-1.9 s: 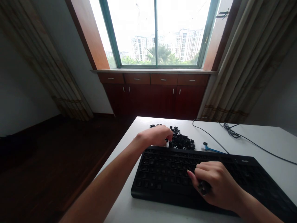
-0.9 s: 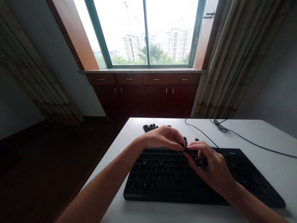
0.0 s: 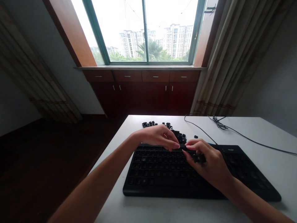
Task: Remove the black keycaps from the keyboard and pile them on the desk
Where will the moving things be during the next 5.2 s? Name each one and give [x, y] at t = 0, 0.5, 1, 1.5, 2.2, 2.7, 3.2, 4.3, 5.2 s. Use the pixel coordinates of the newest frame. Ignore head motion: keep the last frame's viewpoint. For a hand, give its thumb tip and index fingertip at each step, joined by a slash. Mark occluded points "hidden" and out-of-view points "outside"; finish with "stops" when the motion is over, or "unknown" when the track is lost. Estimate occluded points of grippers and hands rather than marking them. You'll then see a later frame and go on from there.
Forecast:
dark metal multi-tool: [200, 158] [195, 162] [193, 161] [195, 162] [195, 166] [194, 172] stops
black keycap: [182, 146] [171, 150] [169, 150] [180, 151] [178, 156] [157, 144] [144, 147] [146, 148] [146, 148]
left hand: [179, 148]/[180, 148] [172, 154]/[172, 151] [167, 156]/[171, 151] [179, 153]/[180, 149] [180, 163]/[180, 155] [157, 147]/[160, 143] [143, 149]/[146, 146] [144, 151]/[147, 148] [144, 152]/[147, 149]
right hand: [187, 153]/[190, 151] [184, 159]/[182, 154] [186, 157]/[179, 152] [185, 158]/[180, 151] [186, 160]/[181, 159] [185, 165]/[178, 163] stops

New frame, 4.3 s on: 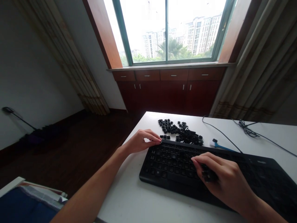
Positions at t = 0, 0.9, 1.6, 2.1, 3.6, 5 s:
dark metal multi-tool: [209, 176] [209, 176] [208, 176] [208, 177] [159, 118] [194, 158]
left hand: [159, 145]/[162, 143] [159, 145]/[162, 143] [159, 145]/[163, 143] [159, 145]/[162, 143] [149, 123]/[153, 126] [164, 137]/[165, 137]
right hand: [198, 166]/[193, 163] [199, 166]/[193, 164] [198, 167]/[193, 164] [198, 167]/[193, 164] [147, 111]/[160, 126] [187, 155]/[182, 150]

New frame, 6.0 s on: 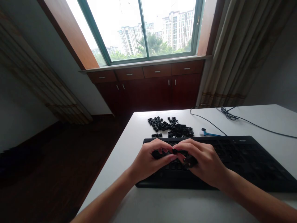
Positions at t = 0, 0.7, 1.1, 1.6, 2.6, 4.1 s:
dark metal multi-tool: [189, 162] [191, 165] [189, 192] [188, 208] outside outside
black keycap: [174, 151] [174, 155] [169, 181] [167, 199] [155, 215] [155, 215]
left hand: [174, 158]/[174, 151] [173, 160]/[175, 162] [166, 188]/[172, 178] [157, 209]/[170, 194] outside/[159, 217] outside/[158, 218]
right hand: [183, 155]/[175, 149] [178, 163]/[175, 155] [170, 192]/[170, 178] [168, 208]/[170, 192] outside/[173, 221] outside

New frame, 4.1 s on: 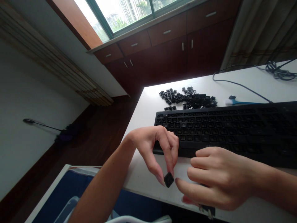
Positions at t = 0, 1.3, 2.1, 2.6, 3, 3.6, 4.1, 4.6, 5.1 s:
dark metal multi-tool: [207, 210] [208, 171] [206, 155] outside outside outside outside hidden outside
black keycap: [168, 180] [181, 158] [180, 136] [295, 126] [287, 137] [286, 137] [287, 139] hidden hidden
left hand: [158, 197]/[172, 181] [173, 162]/[175, 162] [180, 136]/[176, 141] [186, 127]/[181, 132] [189, 135]/[186, 139] [189, 137]/[188, 140] [190, 135]/[187, 140] stops
right hand: [185, 197]/[188, 186] [185, 163]/[182, 157] [194, 142]/[183, 139] outside outside/[290, 139] outside/[292, 141] outside/[294, 142] outside outside

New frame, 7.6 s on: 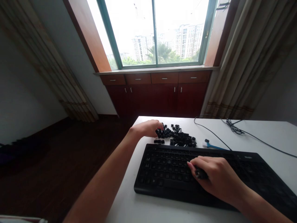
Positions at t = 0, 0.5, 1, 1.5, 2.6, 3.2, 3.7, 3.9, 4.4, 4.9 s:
dark metal multi-tool: [200, 173] [202, 173] [201, 174] [201, 173] [200, 173] [205, 170] [209, 167] [208, 167] [209, 164] [205, 167]
black keycap: hidden hidden hidden [159, 132] [160, 132] [182, 144] [190, 156] [186, 150] [188, 155] [191, 151]
left hand: [156, 136]/[163, 131] [160, 136]/[162, 133] [159, 136]/[161, 133] [159, 136]/[162, 134] [159, 136]/[163, 135] [177, 148]/[180, 145] [186, 158]/[189, 154] [179, 152]/[184, 150] [181, 160]/[186, 160] [193, 156]/[190, 152]
right hand: [191, 168]/[192, 171] [191, 168]/[191, 170] [191, 168]/[191, 169] [191, 168]/[191, 169] [191, 166]/[192, 170] [194, 162]/[190, 152] [199, 161]/[193, 153] [197, 159]/[192, 149] [197, 159]/[192, 150] [203, 158]/[190, 147]

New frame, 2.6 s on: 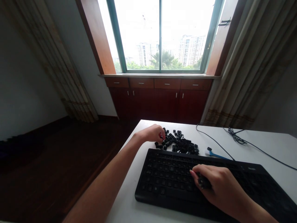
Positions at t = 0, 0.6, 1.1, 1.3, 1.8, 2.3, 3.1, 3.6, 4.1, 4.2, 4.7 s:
dark metal multi-tool: [204, 183] [210, 179] [214, 177] [212, 176] [213, 173] [209, 176] [211, 218] outside [166, 212] [153, 207] [150, 209]
black keycap: [162, 138] [185, 151] [193, 163] [189, 158] [191, 163] [195, 158] [196, 190] [160, 198] [152, 198] [140, 194] [137, 190]
left hand: [161, 142]/[165, 141] [181, 154]/[183, 152] [190, 166]/[193, 162] [183, 159]/[188, 157] [184, 168]/[189, 167] [198, 164]/[194, 160] [194, 196]/[197, 187] [154, 208]/[159, 189] [134, 201]/[141, 184] [133, 199]/[140, 184] [131, 199]/[140, 184]
right hand: [194, 175]/[194, 179] [197, 171]/[194, 160] [203, 169]/[196, 160] [201, 168]/[195, 157] [200, 167]/[196, 158] [206, 166]/[194, 154] [202, 196]/[198, 190] [171, 208]/[165, 196] [155, 205]/[154, 200] [146, 199]/[145, 194] [146, 197]/[140, 192]

